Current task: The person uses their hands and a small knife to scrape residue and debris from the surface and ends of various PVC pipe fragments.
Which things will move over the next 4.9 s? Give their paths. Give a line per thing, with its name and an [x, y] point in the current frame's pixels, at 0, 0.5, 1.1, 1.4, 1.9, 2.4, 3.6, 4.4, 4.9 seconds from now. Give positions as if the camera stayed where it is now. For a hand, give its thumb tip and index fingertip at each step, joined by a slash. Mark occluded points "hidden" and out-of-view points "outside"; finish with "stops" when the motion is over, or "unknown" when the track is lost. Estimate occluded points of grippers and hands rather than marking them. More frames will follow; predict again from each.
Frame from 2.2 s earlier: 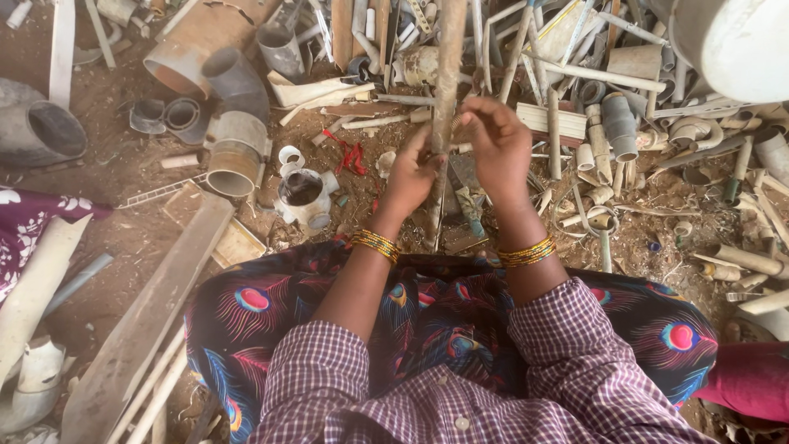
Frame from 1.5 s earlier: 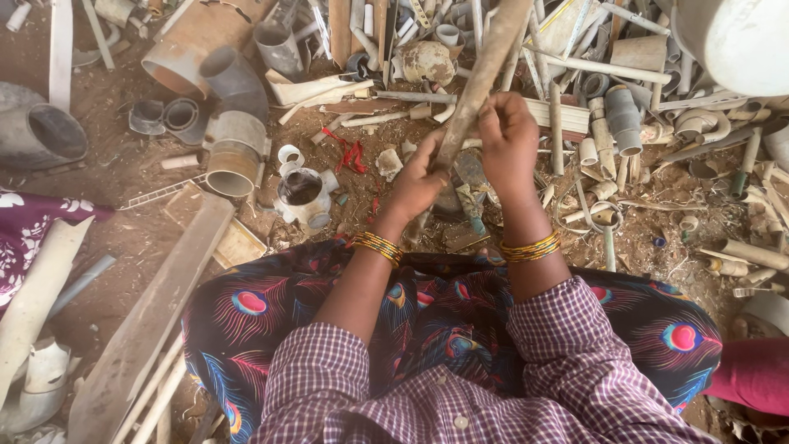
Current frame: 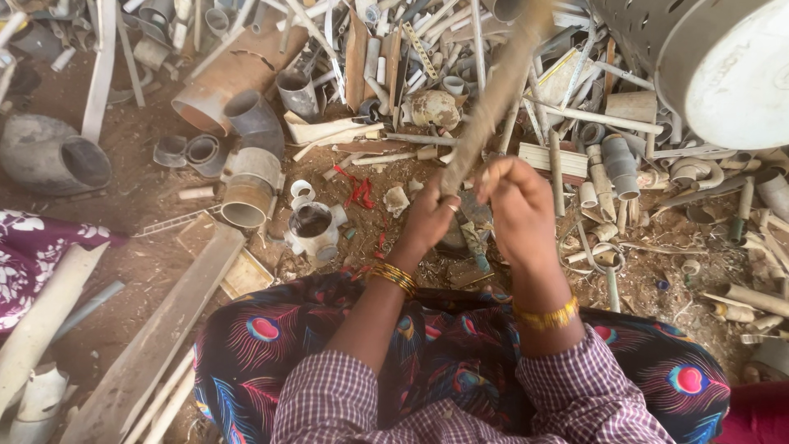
long dirty beige PVC pipe: [486, 117] [475, 115] [499, 127] [481, 121] [476, 121] [439, 138] [434, 176] [451, 170] [486, 155]
left hand: [452, 204]/[445, 174] [449, 197]/[450, 172] [466, 198]/[456, 169] [465, 201]/[460, 176] [458, 203]/[460, 178] [425, 165]/[434, 155] [430, 181]/[451, 160] [451, 182]/[460, 155] [480, 192]/[473, 155]
right hand: [491, 184]/[484, 188] [465, 172]/[471, 170] [492, 155]/[492, 163] [498, 157]/[494, 159] [476, 158]/[457, 149] [426, 190]/[431, 174] [481, 167]/[483, 162] [469, 169]/[474, 151] [466, 173]/[486, 141]

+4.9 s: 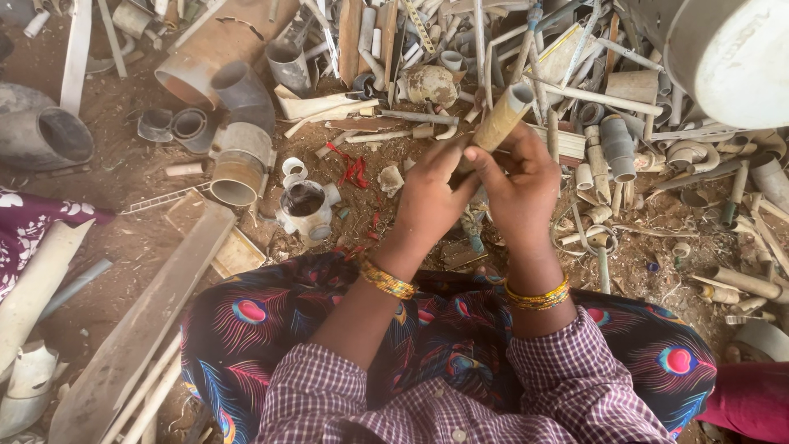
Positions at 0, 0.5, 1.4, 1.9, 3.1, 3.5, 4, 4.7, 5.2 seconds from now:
long dirty beige PVC pipe: [491, 133] [483, 136] [483, 141] [486, 142] [474, 131] [480, 134] [458, 121] [467, 123] [464, 128]
left hand: [482, 172]/[476, 133] [458, 146]/[452, 136] [478, 165]/[468, 136] [489, 168]/[472, 145] [470, 156]/[454, 135] [476, 159]/[458, 137] [460, 146]/[432, 128] [472, 153]/[448, 134] [463, 148]/[445, 125]
right hand: [469, 152]/[491, 118] [462, 170]/[466, 133] [496, 161]/[504, 145] [502, 136]/[505, 122] [492, 142]/[508, 123] [496, 128]/[508, 131] [476, 150]/[483, 146] [487, 113]/[498, 116] [498, 116]/[488, 119]

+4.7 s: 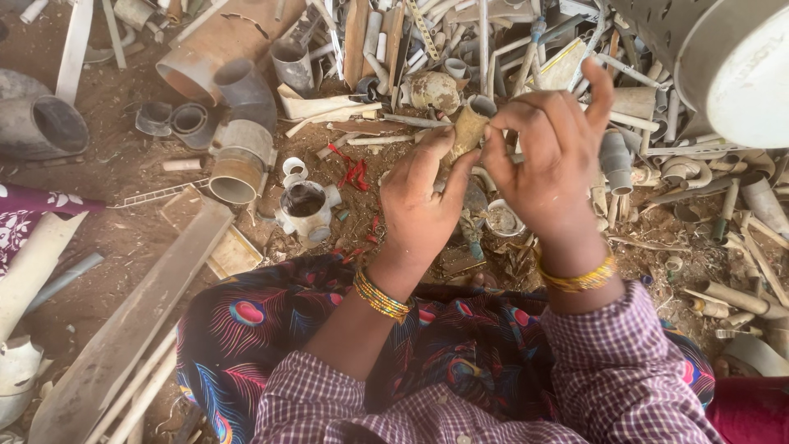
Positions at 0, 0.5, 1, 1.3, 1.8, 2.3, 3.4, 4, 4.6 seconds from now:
long dirty beige PVC pipe: [470, 128] [465, 133] [446, 160] [414, 157] [400, 136] [368, 180] [624, 217] stops
knife with cloth-wrapped handle: [470, 231] [470, 231] [470, 231] [470, 231] [470, 231] hidden [464, 210] [383, 193] [395, 179]
left hand: [476, 156]/[454, 136] [467, 151]/[451, 128] [458, 151]/[456, 113] [455, 150]/[424, 129] [421, 133]/[407, 94] [372, 164]/[351, 115] [426, 224]/[411, 216] [395, 193]/[394, 195] [405, 193]/[405, 196]
right hand: [494, 117]/[504, 120] [503, 121]/[492, 123] [485, 110]/[468, 115] [474, 118]/[466, 125] [445, 148]/[449, 153] [389, 212]/[389, 176] [471, 248]/[474, 244] [401, 225]/[406, 212] [405, 211]/[410, 206]

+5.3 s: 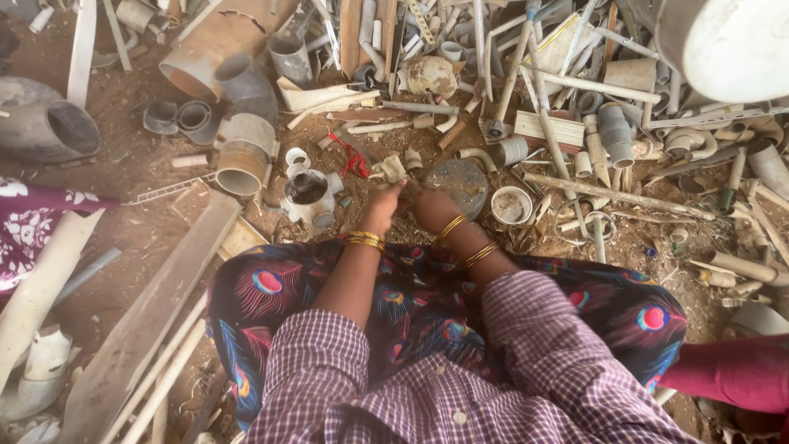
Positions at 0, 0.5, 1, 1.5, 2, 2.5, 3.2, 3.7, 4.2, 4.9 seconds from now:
knife with cloth-wrapped handle: [388, 170] [442, 174] [587, 233] [655, 270] [684, 269] hidden hidden [669, 327] [687, 265] [374, 174]
left hand: [406, 179]/[410, 183] [460, 193]/[461, 196] [403, 253]/[395, 241] [246, 247]/[232, 247] [272, 241]/[268, 246] [309, 321]/[302, 325] [306, 334]/[299, 336] [277, 326]/[271, 325] [235, 307]/[229, 307] [401, 190]/[406, 187]
right hand: [408, 207]/[406, 190] [592, 241]/[600, 214] [605, 269]/[601, 248] [697, 305]/[699, 290] [671, 281]/[685, 284] [641, 348]/[643, 348] [621, 316]/[605, 306] [645, 334]/[620, 317] [667, 298]/[663, 301] [385, 217]/[385, 201]

